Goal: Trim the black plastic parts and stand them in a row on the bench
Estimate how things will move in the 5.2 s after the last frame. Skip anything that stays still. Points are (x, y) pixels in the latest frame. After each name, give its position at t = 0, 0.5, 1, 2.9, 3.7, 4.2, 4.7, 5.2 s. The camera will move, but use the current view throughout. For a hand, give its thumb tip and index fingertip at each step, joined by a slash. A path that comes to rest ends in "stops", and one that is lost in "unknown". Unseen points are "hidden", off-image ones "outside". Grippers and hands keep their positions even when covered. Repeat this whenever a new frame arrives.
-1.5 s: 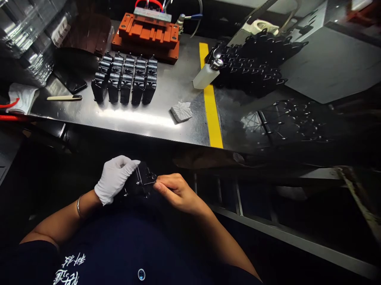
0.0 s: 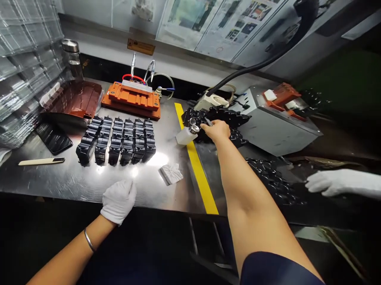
black plastic part: hidden hidden (202, 146) hidden (126, 224) stops
slim cream-handled trimming knife: (209, 123) hidden hidden (177, 187) (166, 201) (169, 206) (168, 221) (166, 223)
right hand: (203, 124)/(209, 124) (196, 131)/(202, 131) (203, 166)/(218, 153) (170, 185)/(171, 179) (143, 191)/(145, 195) (146, 196)/(147, 200) (145, 213)/(148, 216) (145, 213)/(147, 216)

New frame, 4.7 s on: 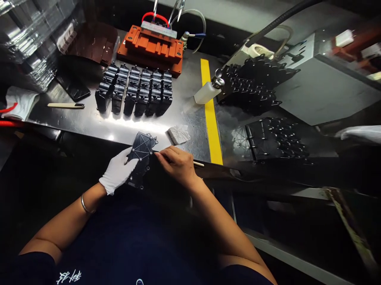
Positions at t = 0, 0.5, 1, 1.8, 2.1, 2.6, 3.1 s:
black plastic part: (141, 159) (141, 158) (141, 158) (140, 169) (139, 182) (122, 161) (127, 174)
slim cream-handled trimming knife: (179, 158) (176, 160) (177, 161) (174, 156) (180, 166) (151, 195) (147, 192)
left hand: (140, 159)/(139, 148) (139, 158)/(139, 148) (140, 158)/(139, 148) (140, 171)/(144, 158) (117, 163)/(122, 152) (125, 171)/(125, 165) (119, 173)/(124, 161)
right hand: (158, 151)/(160, 157) (158, 152)/(159, 156) (159, 152)/(160, 156) (158, 157)/(158, 157) (160, 169)/(154, 169) (152, 179)/(147, 178) (140, 188)/(135, 183)

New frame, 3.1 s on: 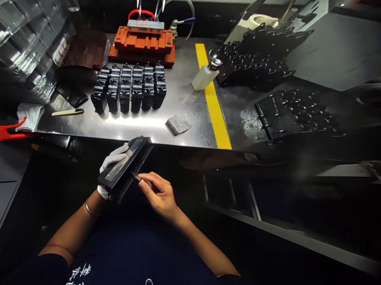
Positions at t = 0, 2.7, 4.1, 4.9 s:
black plastic part: (127, 169) (104, 151) (124, 198) (139, 186)
slim cream-handled trimming knife: (149, 185) (157, 171) (188, 167) (174, 166)
left hand: (119, 168)/(123, 157) (126, 160)/(114, 144) (133, 195)/(141, 188) (144, 188)/(144, 178)
right hand: (141, 182)/(137, 178) (153, 166)/(147, 162) (167, 177)/(162, 174) (162, 162)/(156, 166)

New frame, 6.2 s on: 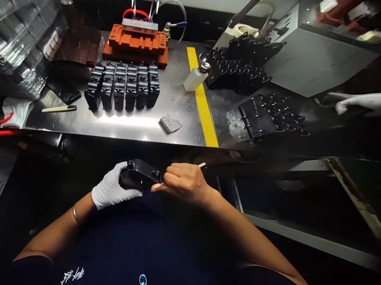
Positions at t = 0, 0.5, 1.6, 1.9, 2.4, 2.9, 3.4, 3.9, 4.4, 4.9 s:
black plastic part: (140, 176) (138, 177) (140, 183) (140, 183) (138, 180) (130, 169) (129, 177) (128, 179) (124, 171) (126, 171)
slim cream-handled trimming knife: (180, 173) (175, 176) (170, 179) (170, 180) (162, 169) (156, 162) (162, 165) (158, 171) (163, 189) (161, 182)
left hand: (138, 192)/(131, 163) (130, 182)/(131, 167) (134, 188)/(139, 174) (134, 186)/(139, 174) (132, 169)/(139, 170) (126, 164)/(132, 162) (126, 170)/(132, 167) (129, 174)/(133, 171) (128, 178)/(133, 160) (128, 170)/(131, 163)
right hand: (151, 187)/(174, 186) (162, 173)/(164, 183) (152, 207)/(164, 187) (152, 203)/(169, 192) (163, 167)/(159, 174) (155, 162)/(147, 158) (158, 163)/(157, 168) (151, 169)/(150, 172) (143, 213)/(163, 203) (145, 195)/(160, 192)

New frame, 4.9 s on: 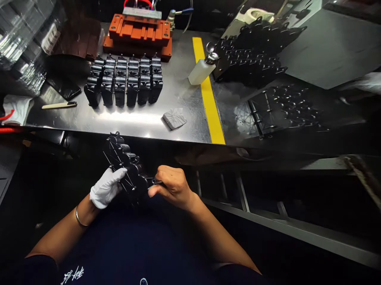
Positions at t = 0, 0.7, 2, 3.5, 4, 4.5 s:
black plastic part: (126, 169) (138, 155) (125, 168) (120, 159) (129, 163) (125, 165)
slim cream-handled trimming knife: (163, 180) (179, 167) (159, 176) (156, 165) (153, 169) (157, 171)
right hand: (145, 194)/(161, 190) (158, 164)/(160, 152) (144, 188)/(156, 181) (148, 162)/(143, 168) (149, 163)/(142, 168) (152, 170)/(144, 170)

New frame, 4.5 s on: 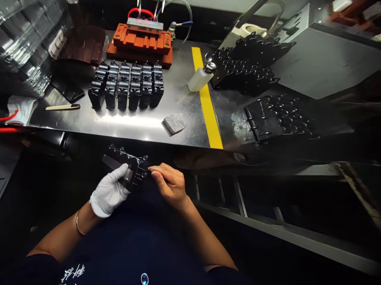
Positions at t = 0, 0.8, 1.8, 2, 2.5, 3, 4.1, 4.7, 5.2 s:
black plastic part: (127, 166) (123, 165) (107, 159) (108, 161) (111, 162) (116, 165) (131, 172) (132, 182) (138, 197)
slim cream-handled trimming knife: (158, 173) (157, 171) (156, 177) (155, 175) (167, 176) (175, 182) (170, 174) (160, 174) (158, 179)
left hand: (125, 168)/(128, 163) (127, 168)/(131, 162) (130, 171)/(126, 161) (132, 174)/(126, 168) (129, 168)/(128, 169) (131, 171)/(132, 170) (135, 171)/(138, 175) (132, 165)/(127, 175) (143, 183)/(137, 190)
right hand: (153, 172)/(145, 172) (151, 169)/(142, 168) (147, 175)/(143, 185) (147, 171)/(143, 177) (152, 169)/(149, 173) (151, 193)/(156, 195) (146, 195)/(149, 185) (148, 173)/(142, 171) (146, 178)/(143, 180)

